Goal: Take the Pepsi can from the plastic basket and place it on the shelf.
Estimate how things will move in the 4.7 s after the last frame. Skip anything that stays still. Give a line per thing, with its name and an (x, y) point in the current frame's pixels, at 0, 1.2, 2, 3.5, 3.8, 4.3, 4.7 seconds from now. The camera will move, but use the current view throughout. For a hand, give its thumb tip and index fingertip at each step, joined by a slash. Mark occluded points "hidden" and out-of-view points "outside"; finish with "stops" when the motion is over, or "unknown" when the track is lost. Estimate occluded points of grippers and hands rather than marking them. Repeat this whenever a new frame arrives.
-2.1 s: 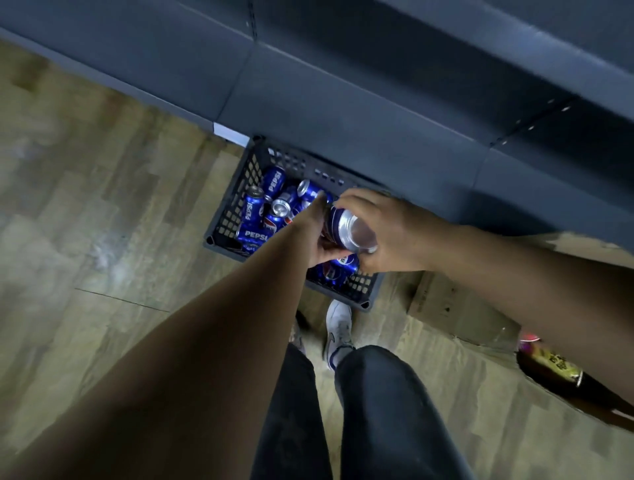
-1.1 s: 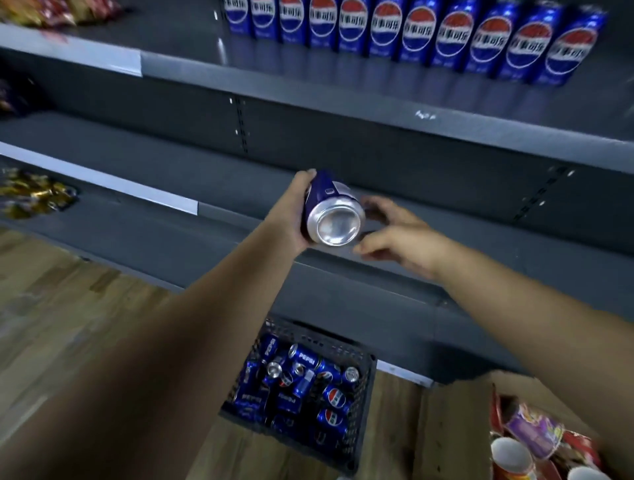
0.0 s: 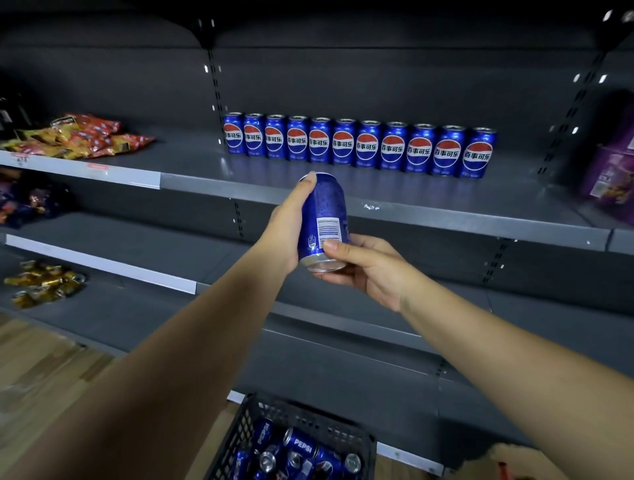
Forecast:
blue Pepsi can: (323, 222) (307, 236) (307, 238) (386, 203) (428, 183) (489, 167) (521, 169)
left hand: (321, 177)/(329, 195) (310, 187)/(295, 213) (312, 182)/(305, 202) (353, 228)/(355, 229) (377, 200)/(388, 200) (444, 171)/(457, 172) (474, 171)/(485, 174)
right hand: (322, 246)/(311, 242) (311, 258)/(317, 243) (285, 276)/(310, 251) (363, 238)/(379, 224) (402, 208)/(427, 199) (467, 192)/(483, 180) (499, 189)/(512, 179)

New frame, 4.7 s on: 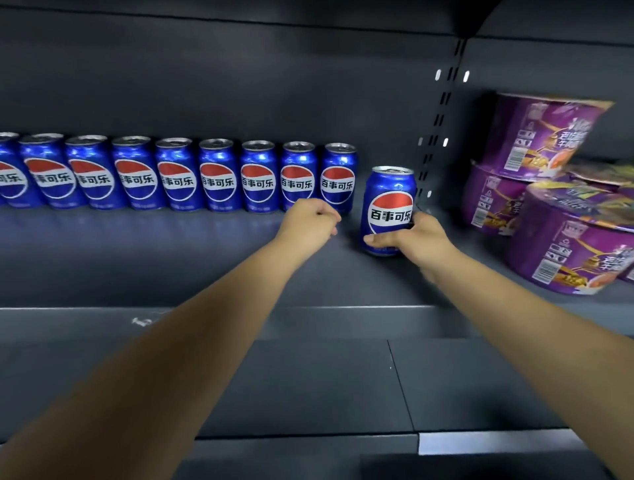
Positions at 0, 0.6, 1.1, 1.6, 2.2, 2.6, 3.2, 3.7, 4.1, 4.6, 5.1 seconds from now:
blue Pepsi can: (387, 211) (378, 185) (374, 179) (374, 178) (376, 181) (376, 181) (376, 181) (376, 181) (376, 181) hidden hidden
left hand: (328, 215)/(341, 220) (353, 211)/(360, 215) (348, 205)/(357, 203) (349, 214)/(353, 213) (293, 255)/(302, 254) (216, 351)/(236, 337) outside/(159, 455) outside outside outside outside
right hand: (363, 242)/(381, 220) (357, 209)/(385, 199) (357, 199)/(386, 194) (357, 208)/(396, 190) (350, 264)/(354, 235) (279, 366)/(291, 318) outside/(200, 419) outside outside outside outside

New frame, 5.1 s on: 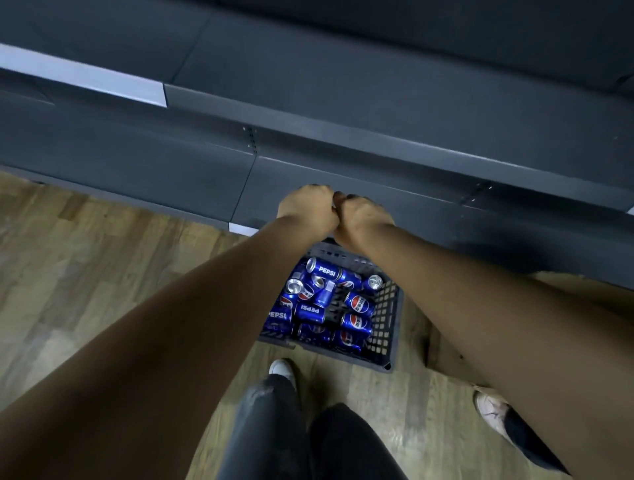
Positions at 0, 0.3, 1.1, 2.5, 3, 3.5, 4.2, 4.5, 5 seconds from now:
blue Pepsi can: (359, 304) (359, 304) (359, 304) (359, 304) (356, 303) (358, 309) (351, 308) (363, 292) (405, 270)
left hand: (328, 204)/(324, 200) (333, 245)/(329, 242) (327, 272)/(325, 270) (327, 297)/(329, 288) (329, 299)/(327, 295) (323, 306)/(324, 309) (325, 322)/(335, 325) (335, 266)/(361, 294) (436, 212)/(451, 247)
right hand: (335, 224)/(334, 196) (337, 259)/(336, 237) (332, 285)/(330, 271) (359, 314)/(367, 293) (361, 315)/(366, 293) (357, 316)/(362, 294) (359, 318)/(355, 275) (369, 296)/(358, 249) (420, 289)/(390, 216)

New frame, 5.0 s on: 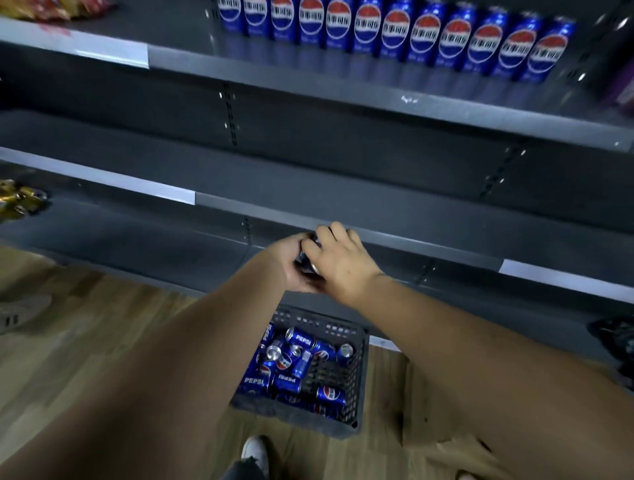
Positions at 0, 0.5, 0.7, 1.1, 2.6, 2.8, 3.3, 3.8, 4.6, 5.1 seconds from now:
blue Pepsi can: (308, 257) (332, 187) (343, 153) (356, 147) (348, 134) (354, 133) (349, 149) (290, 161) (127, 96) (190, 58)
left hand: (325, 237)/(335, 254) (340, 164)/(350, 182) (347, 137)/(339, 155) (345, 134)/(341, 130) (339, 82)/(352, 98) (347, 67)/(356, 99) (327, 73)/(348, 108) (291, 84)/(307, 108) (149, 52)/(172, 61) (209, 35)/(212, 16)
right hand: (318, 270)/(302, 236) (353, 231)/(333, 190) (336, 176)/(334, 162) (350, 150)/(356, 161) (322, 179)/(340, 145) (317, 176)/(348, 140) (314, 208)/(336, 162) (266, 217)/(307, 170) (122, 124)/(165, 106) (187, 106)/(200, 80)

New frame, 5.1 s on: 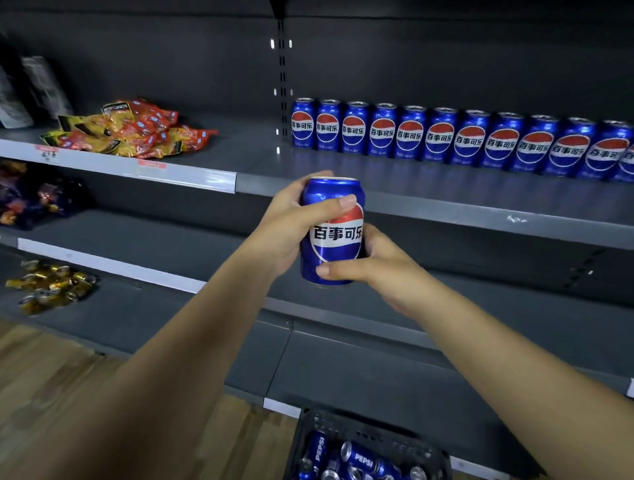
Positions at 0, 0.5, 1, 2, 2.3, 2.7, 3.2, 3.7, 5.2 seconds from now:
blue Pepsi can: (332, 231) (318, 157) (288, 134) (299, 129) (300, 129) (300, 130) (296, 128) (296, 128) hidden
left hand: (349, 203)/(340, 176) (321, 127)/(330, 127) (288, 117)/(296, 110) (281, 121)/(287, 124) (282, 125)/(289, 131) (283, 128)/(288, 132) (278, 135)/(281, 142) (274, 169)/(282, 167) (374, 422)/(383, 430)
right hand: (318, 274)/(319, 232) (306, 190)/(317, 165) (282, 159)/(297, 138) (290, 149)/(317, 134) (296, 151)/(323, 130) (297, 151)/(312, 143) (304, 153)/(315, 138) (326, 196)/(333, 178) (402, 429)/(404, 431)

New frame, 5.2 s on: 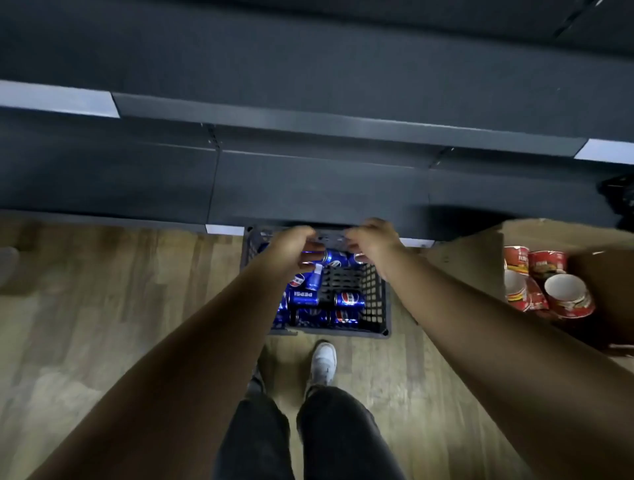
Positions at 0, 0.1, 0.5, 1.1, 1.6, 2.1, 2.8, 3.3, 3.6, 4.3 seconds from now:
blue Pepsi can: hidden hidden (270, 306) (270, 306) (270, 306) (270, 308) (289, 297) (283, 256) (275, 224) (206, 39)
left hand: (312, 233)/(322, 239) (322, 248)/(331, 254) (316, 293)/(322, 296) (290, 310)/(292, 314) (265, 309)/(265, 310) (262, 310)/(256, 312) (272, 305)/(279, 303) (265, 274)/(272, 273) (254, 244)/(266, 241) (173, 83)/(218, 156)
right hand: (344, 234)/(346, 235) (347, 249)/(349, 254) (323, 294)/(320, 282) (295, 303)/(291, 302) (283, 319)/(277, 301) (273, 318)/(272, 291) (285, 314)/(295, 302) (268, 271)/(279, 267) (265, 245)/(271, 232) (180, 95)/(197, 53)

